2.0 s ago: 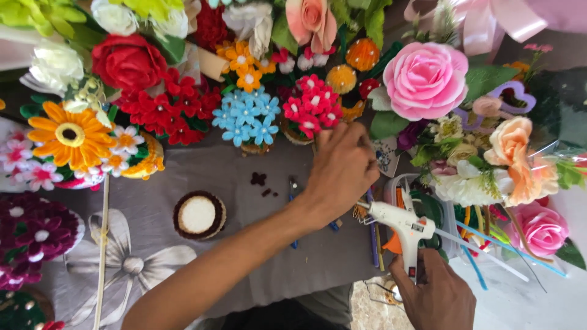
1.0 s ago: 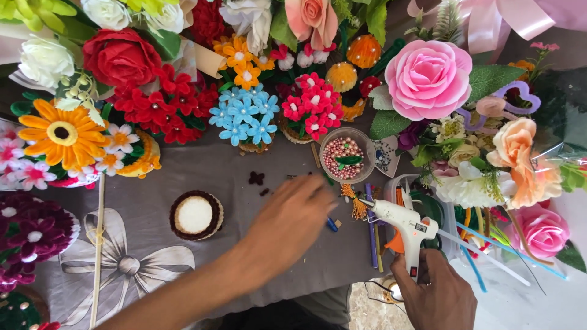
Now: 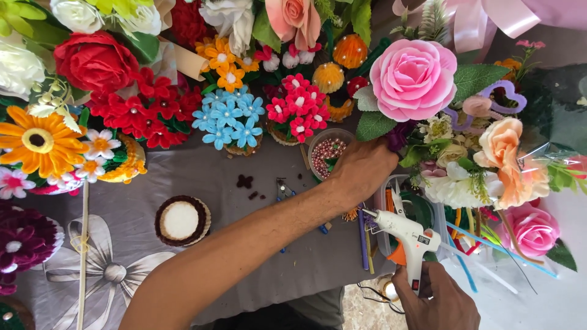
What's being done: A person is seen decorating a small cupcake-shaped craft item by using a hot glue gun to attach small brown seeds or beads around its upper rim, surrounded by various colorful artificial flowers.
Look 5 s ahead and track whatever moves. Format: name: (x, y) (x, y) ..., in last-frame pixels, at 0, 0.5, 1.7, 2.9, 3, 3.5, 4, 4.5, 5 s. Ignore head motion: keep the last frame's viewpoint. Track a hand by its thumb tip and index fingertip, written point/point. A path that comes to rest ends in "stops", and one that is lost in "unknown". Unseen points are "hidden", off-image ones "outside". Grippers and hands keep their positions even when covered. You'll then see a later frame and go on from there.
white hot glue gun: (411, 235) (410, 234) (413, 234) (419, 234) (419, 235) (394, 250) (320, 237) (333, 244) (329, 223)
left hand: (372, 160)/(380, 166) (373, 160)/(381, 166) (372, 168)/(366, 177) (355, 169)/(374, 168) (381, 173)/(368, 187) (261, 231)/(266, 242) (244, 249)/(256, 251) (246, 243)/(260, 242) (221, 228)/(231, 231)
right hand: (398, 271)/(418, 283) (398, 271)/(419, 284) (402, 269)/(418, 282) (407, 270)/(425, 283) (408, 270)/(426, 283) (369, 276)/(368, 256) (254, 257)/(266, 243) (294, 250)/(308, 233) (281, 228)/(276, 234)

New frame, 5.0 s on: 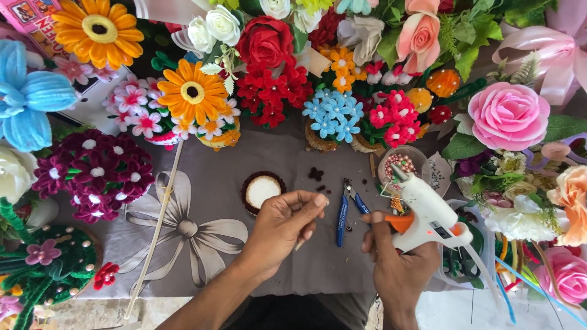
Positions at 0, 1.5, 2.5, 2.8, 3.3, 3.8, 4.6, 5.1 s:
white hot glue gun: (428, 215) (392, 220) (408, 212) (408, 210) (421, 212) (419, 207) (431, 212) (396, 223)
tiny googly eye: (327, 202) hidden hidden hidden (347, 228) hidden hidden hidden
tiny googly eye: hidden hidden hidden hidden hidden (347, 227) (309, 220) hidden
left hand: (322, 200)/(326, 207) (338, 205)/(343, 212) (342, 214)/(345, 224) (343, 215)/(347, 223) (343, 217)/(342, 232) (344, 237)/(343, 214) (342, 262)/(341, 263) (334, 220)/(343, 222)
right hand: (379, 212)/(369, 217) (348, 218)/(360, 206) (353, 217)/(350, 224) (352, 219)/(352, 222) (362, 231)/(383, 237) (363, 230)/(380, 223) (368, 227)/(381, 231) (344, 221)/(353, 221)

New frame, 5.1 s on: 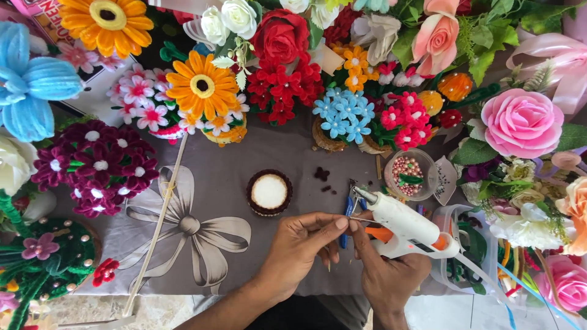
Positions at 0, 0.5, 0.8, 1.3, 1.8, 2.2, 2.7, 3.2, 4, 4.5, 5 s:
white hot glue gun: (407, 227) (392, 236) (386, 236) (409, 222) (393, 222) (387, 229) (377, 233) (384, 228) (372, 218) (365, 217) (363, 216)
tiny googly eye: hidden hidden hidden (334, 220) (331, 229) (332, 231) hidden hidden (295, 179) stops
left hand: (344, 222)/(352, 224) (340, 218)/(348, 221) (336, 217)/(342, 219) (328, 216)/(335, 222) (325, 226)/(331, 231) (330, 230)/(336, 233) (327, 229)/(334, 228) (328, 224)/(334, 227) (289, 178)/(295, 180) stops
right hand: (354, 223)/(362, 223) (378, 241)/(379, 232) (349, 236)/(375, 226) (363, 223)/(358, 232) (341, 233)/(348, 229) (339, 238)/(348, 229) (341, 240)/(368, 220) (338, 238)/(356, 227) (362, 227)/(358, 204) (354, 223)/(349, 217) (352, 223)/(350, 222)

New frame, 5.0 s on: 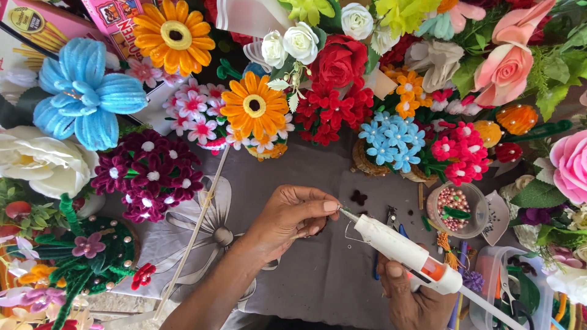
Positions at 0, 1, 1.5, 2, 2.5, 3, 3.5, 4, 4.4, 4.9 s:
white hot glue gun: (405, 252) (406, 251) (406, 251) (407, 251) (407, 251) (406, 250) (412, 251) (516, 271) (517, 260) (481, 237)
tiny googly eye: (338, 207) (339, 206) (340, 205) (340, 206) (340, 205) (340, 205) (342, 207) (339, 205) (283, 215) (287, 233)
left hand: (333, 204)/(339, 205) (334, 204)/(339, 205) (333, 204)/(339, 204) (334, 204)/(339, 206) (334, 204)/(339, 206) (334, 204)/(339, 206) (336, 206)/(340, 207) (334, 205)/(337, 207) (279, 214)/(286, 216) (284, 232)/(288, 236)
right hand: (394, 260)/(389, 256) (397, 263)/(412, 246) (396, 264)/(412, 246) (396, 263)/(414, 244) (396, 263)/(412, 245) (396, 262)/(409, 246) (401, 263)/(415, 246) (530, 286)/(482, 247) (479, 259)/(471, 268) (467, 237)/(450, 249)

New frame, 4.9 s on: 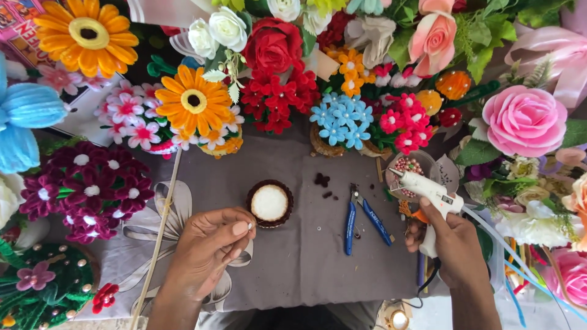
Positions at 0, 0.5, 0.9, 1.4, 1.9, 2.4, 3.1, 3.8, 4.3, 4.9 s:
white hot glue gun: (433, 198) (408, 213) (394, 217) stops
small tan craft pot with dark brown rim: (270, 204) (270, 204) (270, 204) (270, 204) (270, 204) (270, 204) (252, 214) (285, 180) (280, 174) (277, 171)
tiny googly eye: (250, 225) (252, 228) (253, 229) (260, 240) (259, 242) hidden hidden hidden (266, 187) (269, 182)
left hand: (248, 225)/(253, 228) (250, 227)/(256, 232) (249, 230)/(255, 232) (255, 237)/(261, 241) (254, 241)/(258, 246) (247, 286)/(250, 290) outside (251, 205)/(251, 198) (266, 190)/(263, 180) (270, 186)/(263, 179)
right hand: (422, 200)/(410, 214) (399, 222)/(390, 251) (384, 226)/(415, 258) (381, 232)/(413, 263) (391, 239)/(414, 264) (305, 206)/(291, 183) (268, 236)/(250, 183) (294, 198)/(307, 142) (287, 192)/(299, 155) (283, 192)/(300, 152)

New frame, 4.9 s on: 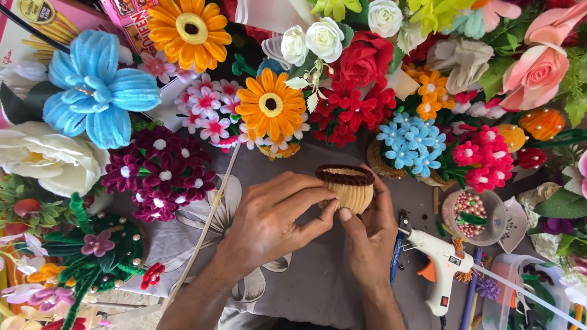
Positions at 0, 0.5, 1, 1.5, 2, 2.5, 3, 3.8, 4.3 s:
left hand: (337, 202)/(332, 194) (336, 201)/(332, 192) (337, 202)/(333, 193) (337, 206)/(334, 192) (332, 202)/(330, 190) (332, 187)/(334, 167) (334, 184)/(338, 170) (342, 193)/(341, 171) (341, 193)/(341, 170)
right hand: (344, 209)/(364, 169) (343, 208)/(363, 169) (344, 209)/(364, 170) (344, 208)/(363, 170) (345, 211)/(360, 171) (349, 210)/(357, 172) (378, 209)/(361, 173) (348, 209)/(384, 172) (350, 207)/(382, 171)

